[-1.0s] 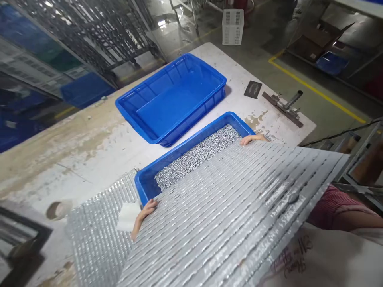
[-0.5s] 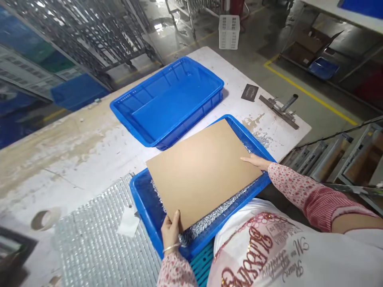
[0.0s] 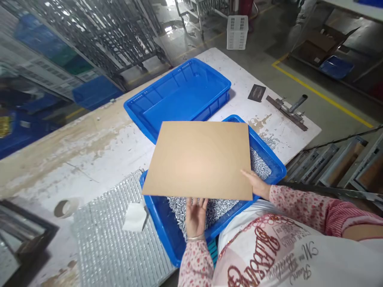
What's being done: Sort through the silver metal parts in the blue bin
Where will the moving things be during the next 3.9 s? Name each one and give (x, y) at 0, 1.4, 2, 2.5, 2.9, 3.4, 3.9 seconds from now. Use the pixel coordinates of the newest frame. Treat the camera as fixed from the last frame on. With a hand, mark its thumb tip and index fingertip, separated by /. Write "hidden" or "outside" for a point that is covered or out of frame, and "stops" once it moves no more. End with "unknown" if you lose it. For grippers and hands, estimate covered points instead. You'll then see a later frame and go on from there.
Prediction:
flat board with a brown side and a ridged silver side: (202, 159) (224, 181) (219, 183) (210, 182) (205, 181) (200, 188) (205, 179)
right hand: (239, 172)/(236, 171) (246, 163)/(241, 152) (242, 165)/(240, 153) (243, 164)/(243, 158) (241, 177)/(239, 168) (249, 159)/(246, 149) (250, 161)/(250, 152)

